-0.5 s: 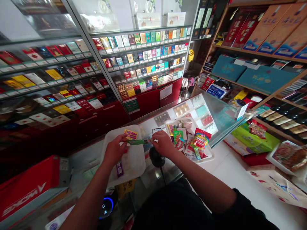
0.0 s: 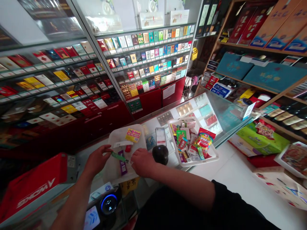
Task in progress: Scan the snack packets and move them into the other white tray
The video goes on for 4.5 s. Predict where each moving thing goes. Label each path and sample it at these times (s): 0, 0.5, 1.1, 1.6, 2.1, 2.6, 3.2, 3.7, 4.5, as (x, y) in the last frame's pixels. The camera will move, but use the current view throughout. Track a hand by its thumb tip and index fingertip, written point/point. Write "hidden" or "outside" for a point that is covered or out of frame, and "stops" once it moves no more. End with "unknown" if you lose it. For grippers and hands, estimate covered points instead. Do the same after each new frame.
green and white snack pouch: (120, 157) (130, 160) stops
small red snack packet: (182, 144) (182, 144) hidden hidden (184, 143) (184, 142) (186, 138) (180, 134) (164, 135)
left hand: (111, 152)/(111, 147) (126, 146)/(124, 141) (159, 139)/(159, 135) (182, 148)/(184, 145) (185, 155)/(187, 147) (184, 153)/(186, 147) (182, 143)/(182, 141) (174, 135)/(176, 135) (157, 134)/(159, 129)
right hand: (133, 165)/(134, 163) (139, 159)/(141, 156) (170, 146)/(169, 146) (186, 143)/(185, 139) (187, 141)/(186, 141) (187, 141)/(187, 141) (190, 134)/(191, 133) (185, 134)/(185, 134) (173, 135)/(171, 129)

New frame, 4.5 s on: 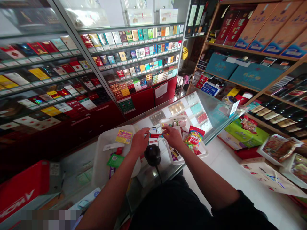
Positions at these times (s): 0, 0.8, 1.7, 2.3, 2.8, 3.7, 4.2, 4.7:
small red snack packet: (155, 135) (146, 142) (123, 154) (117, 169) stops
green snack pouch with orange picture: (173, 134) (173, 134) (173, 134) (173, 134) (173, 134) (174, 134) (171, 132) (161, 133)
left hand: (147, 135)/(150, 129) (137, 142)/(138, 137) (115, 154)/(118, 147) (120, 153)/(121, 148) (161, 142)/(162, 138) (172, 146)/(173, 139) (166, 131)/(167, 133) (156, 131)/(152, 129)
right hand: (164, 135)/(162, 129) (154, 139)/(150, 135) (131, 153)/(127, 149) (131, 157)/(128, 153) (172, 135)/(171, 132) (177, 132)/(175, 131) (178, 129)/(176, 130) (170, 135)/(168, 130)

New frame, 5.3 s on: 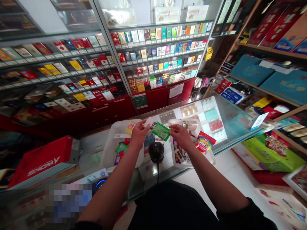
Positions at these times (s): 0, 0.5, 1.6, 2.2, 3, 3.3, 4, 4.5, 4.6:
green snack pouch with orange picture: (160, 131) (154, 131) (131, 140) (126, 149) (128, 147) stops
brown and white snack packet: hidden hidden (178, 152) (178, 152) (178, 152) (179, 151) (181, 148) (183, 146) (184, 145)
left hand: (151, 125)/(147, 121) (142, 131)/(140, 121) (122, 139)/(123, 131) (121, 140)/(120, 132) (172, 147)/(176, 142) (180, 152)/(185, 146) (179, 152)/(183, 144) (178, 147)/(181, 142) (178, 145)/(181, 142)
right hand: (170, 132)/(169, 129) (165, 131)/(162, 126) (142, 144)/(137, 142) (135, 152)/(133, 149) (181, 149)/(181, 147) (183, 153)/(182, 149) (178, 153)/(177, 150) (186, 147)/(185, 147) (187, 145)/(186, 144)

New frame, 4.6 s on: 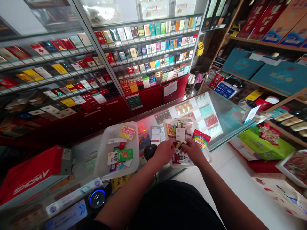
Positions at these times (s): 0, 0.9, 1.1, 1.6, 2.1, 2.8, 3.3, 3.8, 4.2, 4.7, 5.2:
brown and white snack packet: (179, 146) (173, 139) (170, 138) (159, 140) (157, 140) (134, 144) (117, 166) stops
left hand: (173, 147)/(176, 143) (166, 141)/(166, 135) (161, 140)/(162, 134) (150, 140)/(155, 134) (149, 140)/(153, 136) (127, 142)/(131, 138) (118, 148)/(120, 143) (148, 138)/(150, 134) (173, 138)/(175, 136) (180, 132)/(180, 135) unknown
right hand: (182, 146)/(181, 144) (179, 138)/(180, 133) (176, 138)/(176, 133) (167, 139)/(165, 134) (164, 139)/(162, 136) (142, 145)/(138, 145) (123, 162)/(123, 159) (160, 136)/(159, 134) (179, 135)/(180, 130) (179, 136)/(181, 132) (181, 134)/(183, 129)

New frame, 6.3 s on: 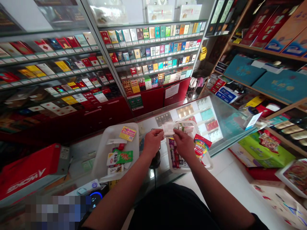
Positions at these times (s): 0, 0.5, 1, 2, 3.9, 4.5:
flat white snack packet: (168, 130) (159, 130) (155, 133) (153, 135) (111, 163) (112, 161)
left hand: (164, 132)/(164, 131) (154, 134)/(155, 131) (147, 140)/(152, 136) (144, 142)/(149, 139) unknown
right hand: (175, 134)/(173, 130) (165, 137)/(163, 133) (161, 140)/(158, 136) (158, 142)/(154, 140) (111, 165)/(112, 156) (153, 155)/(152, 144)

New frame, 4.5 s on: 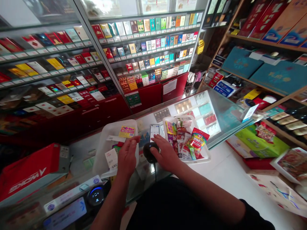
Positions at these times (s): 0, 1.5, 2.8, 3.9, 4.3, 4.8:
small light green candy stick: (192, 152) (191, 146) (152, 140) (148, 138) (138, 138) (112, 164)
left hand: (134, 140)/(139, 138) (190, 144)/(191, 147) (146, 140)/(147, 137) (139, 142)/(142, 138) (129, 143)/(132, 139) (101, 151)/(106, 148)
right hand: (152, 149)/(150, 139) (190, 148)/(192, 149) unknown

